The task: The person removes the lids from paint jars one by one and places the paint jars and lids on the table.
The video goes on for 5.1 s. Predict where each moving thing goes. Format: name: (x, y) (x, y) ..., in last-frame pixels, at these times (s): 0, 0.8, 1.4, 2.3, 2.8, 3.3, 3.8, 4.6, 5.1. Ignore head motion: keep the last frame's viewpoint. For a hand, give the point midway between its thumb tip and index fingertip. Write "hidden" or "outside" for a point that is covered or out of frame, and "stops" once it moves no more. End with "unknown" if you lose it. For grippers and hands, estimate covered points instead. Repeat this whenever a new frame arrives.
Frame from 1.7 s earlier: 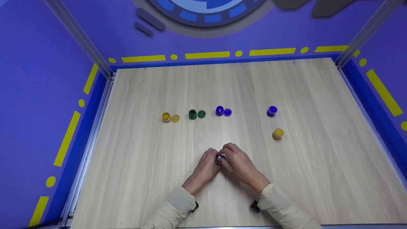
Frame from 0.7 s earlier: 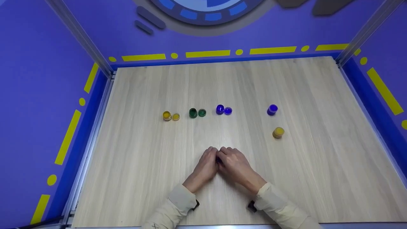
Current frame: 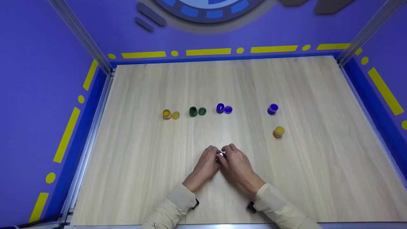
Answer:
blue paint jar: (218, 159) hidden hidden (223, 159) (227, 157) (235, 147) (241, 137) (248, 119) (247, 109)
blue paint jar lid: (222, 155) hidden hidden (231, 154) (242, 151) (251, 149) (255, 145) (259, 146) (255, 142)
left hand: (222, 160) (219, 160) (220, 161) (225, 161) (228, 159) (236, 150) (241, 140) (248, 124) (247, 115)
right hand: (222, 155) (220, 160) (220, 162) (231, 158) (242, 153) (252, 152) (257, 148) (258, 148) (254, 144)

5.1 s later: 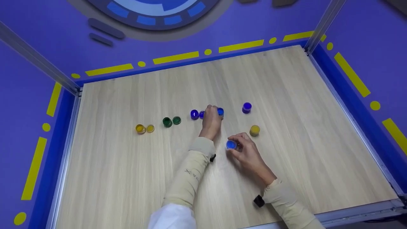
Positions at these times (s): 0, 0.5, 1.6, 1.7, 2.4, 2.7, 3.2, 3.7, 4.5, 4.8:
blue paint jar lid: (231, 145) (230, 128) (226, 109) stops
right hand: (231, 147) (230, 129) (229, 111) (229, 111) (237, 118) (252, 125) (252, 132) (247, 139) (228, 150) (222, 153)

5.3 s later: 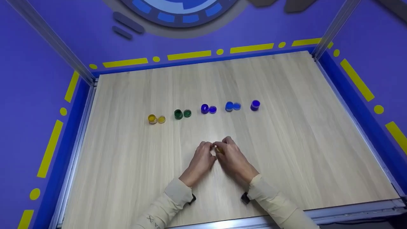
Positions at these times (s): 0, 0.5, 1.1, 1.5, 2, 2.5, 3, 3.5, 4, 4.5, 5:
yellow paint jar: (218, 151) (209, 153) (205, 152) (204, 151) (204, 150) (204, 150) (204, 150) hidden hidden hidden (205, 150)
yellow paint jar lid: (218, 149) (210, 151) (206, 150) (204, 148) (205, 148) (205, 148) (205, 148) hidden hidden hidden (205, 147)
left hand: (217, 154) (213, 155) (208, 154) (206, 152) (204, 152) (206, 153) (208, 153) (204, 151) (204, 153) (206, 154) (208, 153)
right hand: (218, 151) (212, 152) (207, 151) (205, 150) (205, 149) (204, 154) (209, 144) (205, 150) (204, 149) (203, 154) (211, 145)

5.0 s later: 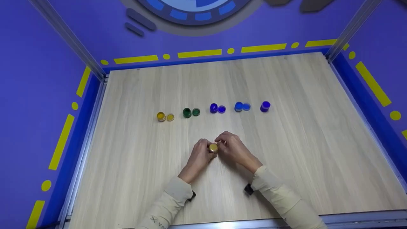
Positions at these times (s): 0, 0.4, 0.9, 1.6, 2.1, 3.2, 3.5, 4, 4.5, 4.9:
right hand: (219, 145) (217, 144) (212, 149) (212, 152) (213, 153) (212, 149) (212, 149) (212, 152) (214, 152) (220, 144)

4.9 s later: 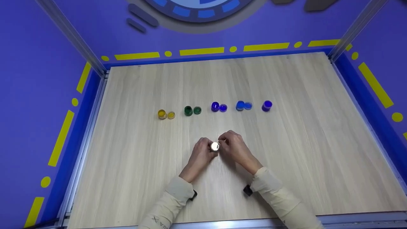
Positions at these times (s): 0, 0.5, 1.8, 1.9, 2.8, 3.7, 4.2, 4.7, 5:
yellow paint jar: (214, 148) (212, 147) hidden hidden hidden (214, 147) (213, 148) (198, 150) (187, 151)
yellow paint jar lid: (215, 146) (214, 145) (215, 147) (216, 147) (211, 144) (223, 140) (221, 138) (210, 139) (205, 139)
left hand: (217, 152) (214, 150) (215, 152) (215, 152) (213, 150) (217, 152) (215, 152) (201, 153) (190, 154)
right hand: (222, 143) (216, 146) (213, 152) (214, 151) (214, 148) (222, 143) (219, 141) (210, 142) (206, 142)

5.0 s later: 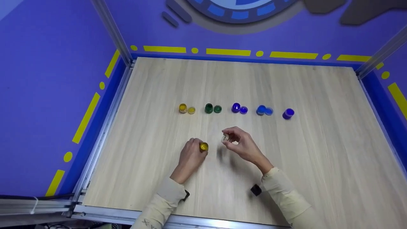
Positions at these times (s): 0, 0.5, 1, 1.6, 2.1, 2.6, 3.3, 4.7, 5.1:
yellow paint jar: (203, 147) (186, 144) (168, 133) (161, 120) (159, 111) stops
yellow paint jar lid: (225, 138) (218, 139) (213, 141) (205, 140) (194, 134) (175, 120) hidden (168, 111) (168, 111)
left hand: (207, 151) (190, 147) (174, 136) (166, 124) (164, 115) stops
right hand: (225, 140) (218, 142) (212, 142) (204, 143) (193, 137) (175, 123) (170, 114) (178, 122) (216, 124)

